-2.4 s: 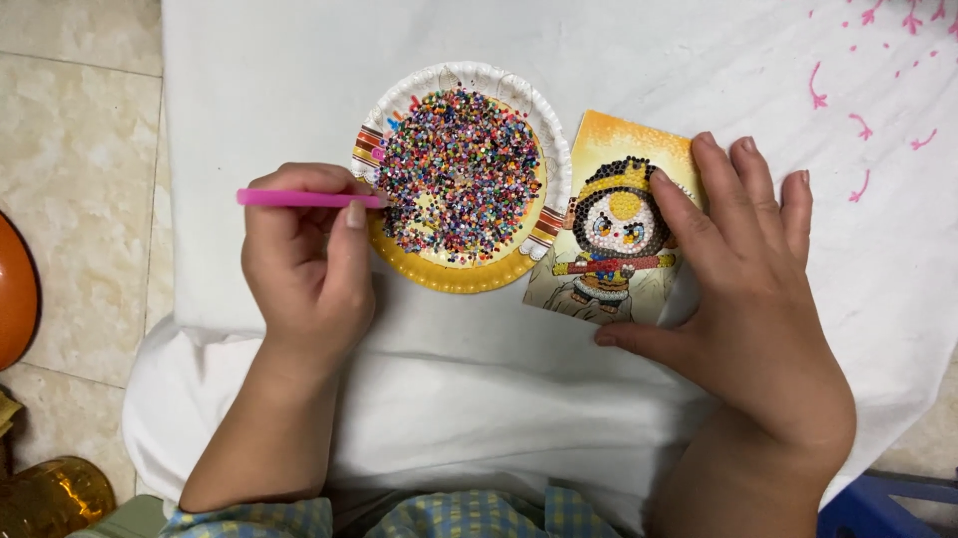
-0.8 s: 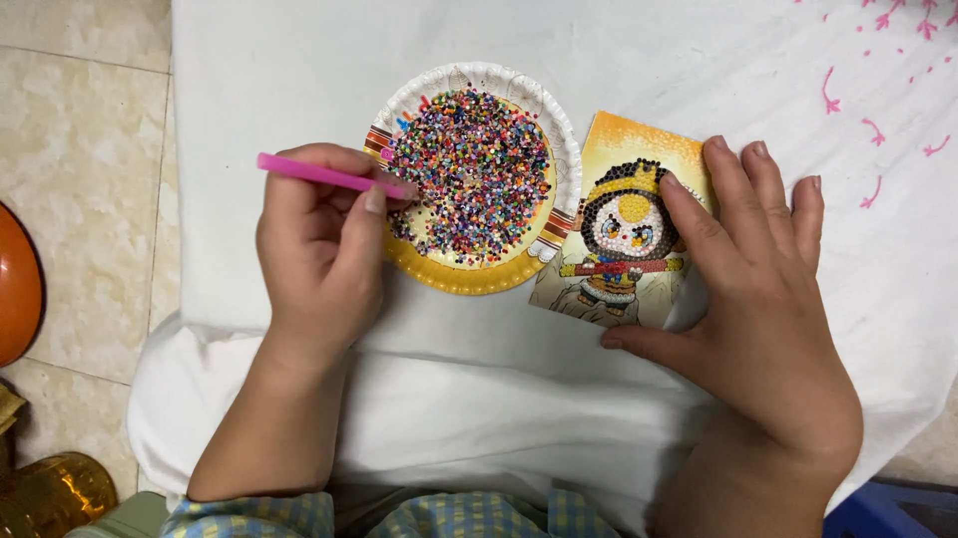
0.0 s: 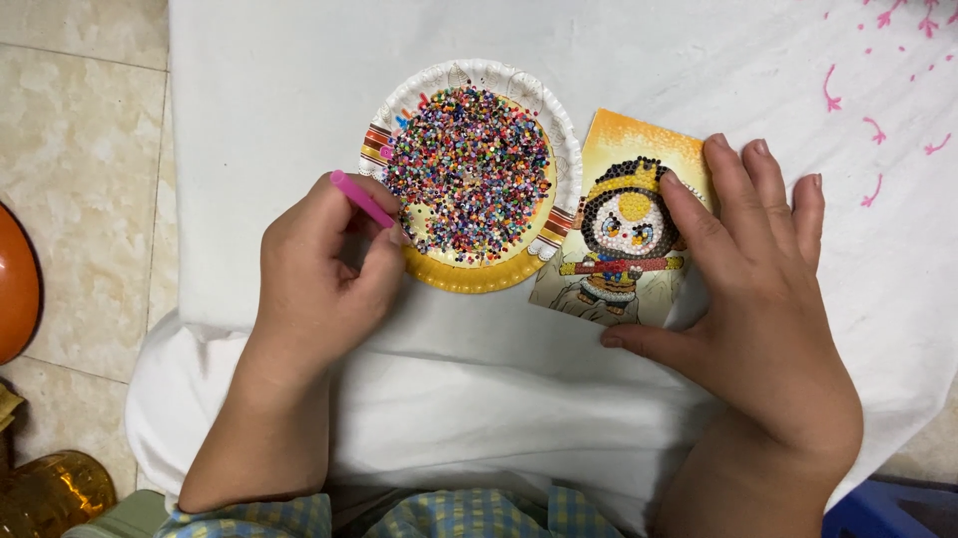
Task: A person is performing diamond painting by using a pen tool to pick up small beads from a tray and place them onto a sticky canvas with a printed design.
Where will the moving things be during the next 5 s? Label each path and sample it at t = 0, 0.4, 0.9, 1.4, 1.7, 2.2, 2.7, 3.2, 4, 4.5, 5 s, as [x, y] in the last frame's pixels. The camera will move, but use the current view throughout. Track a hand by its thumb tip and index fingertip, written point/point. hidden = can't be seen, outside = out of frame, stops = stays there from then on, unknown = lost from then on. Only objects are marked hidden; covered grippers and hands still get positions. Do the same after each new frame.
pink diamond painting pen: [367, 203] [363, 202] [369, 206] [371, 207] [370, 209] [370, 209] [367, 206] [369, 209] [372, 212] [357, 219] [573, 329]
left hand: [388, 233]/[390, 221] [386, 231]/[388, 219] [390, 233]/[394, 222] [391, 234]/[394, 227] [394, 233]/[398, 225] [395, 233]/[395, 223] [392, 234]/[392, 225] [392, 231]/[395, 223] [398, 234]/[399, 222] [389, 232]/[386, 218] [585, 314]/[605, 307]

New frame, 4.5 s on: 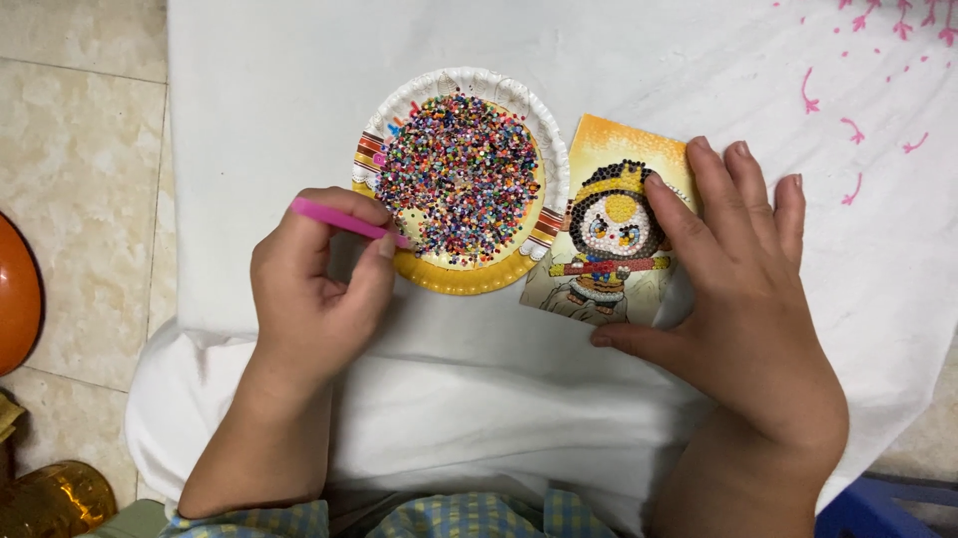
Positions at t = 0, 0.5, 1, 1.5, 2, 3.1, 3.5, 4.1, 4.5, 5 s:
pink diamond painting pen: [350, 224] [561, 329] [572, 322] [573, 318] [575, 315] [393, 165] [389, 166] [386, 170] [396, 180] [413, 187]
left hand: [381, 237]/[379, 222] [573, 314]/[592, 306] [588, 301]/[601, 306] [585, 297]/[602, 304] [589, 297]/[607, 297] [412, 173]/[414, 160] [411, 170]/[413, 155] [408, 180]/[411, 166] [418, 192]/[418, 173] [434, 200]/[438, 191]

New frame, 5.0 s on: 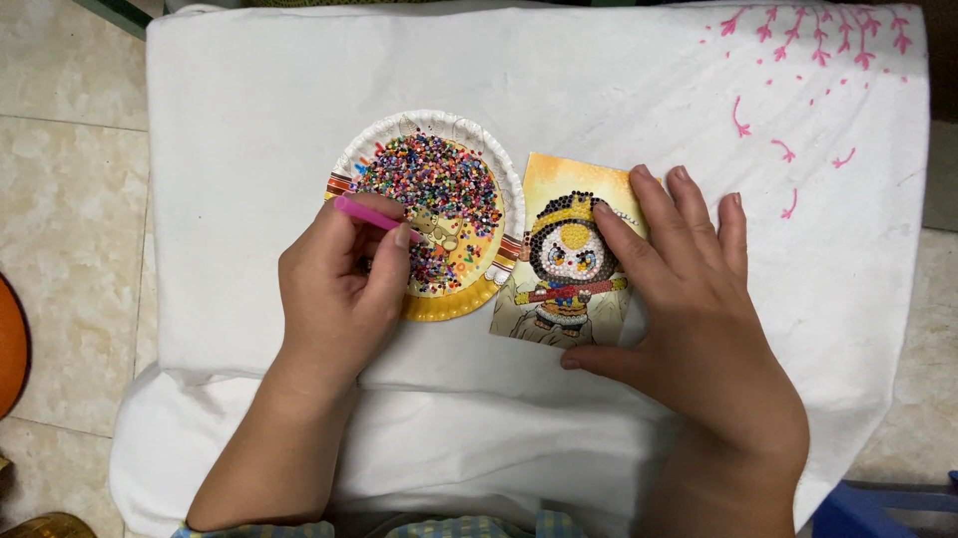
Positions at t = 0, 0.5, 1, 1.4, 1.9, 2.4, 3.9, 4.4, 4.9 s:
pink diamond painting pen: [376, 218] [526, 318] [537, 321] [524, 318] [407, 215] [389, 209] [370, 202] [420, 257] [503, 299]
left hand: [397, 230]/[400, 221] [541, 319]/[560, 306] [553, 318]/[566, 311] [544, 318]/[559, 306] [422, 223]/[426, 211] [407, 217]/[407, 202] [397, 213]/[394, 195] [456, 263]/[453, 255] [527, 287]/[530, 282]

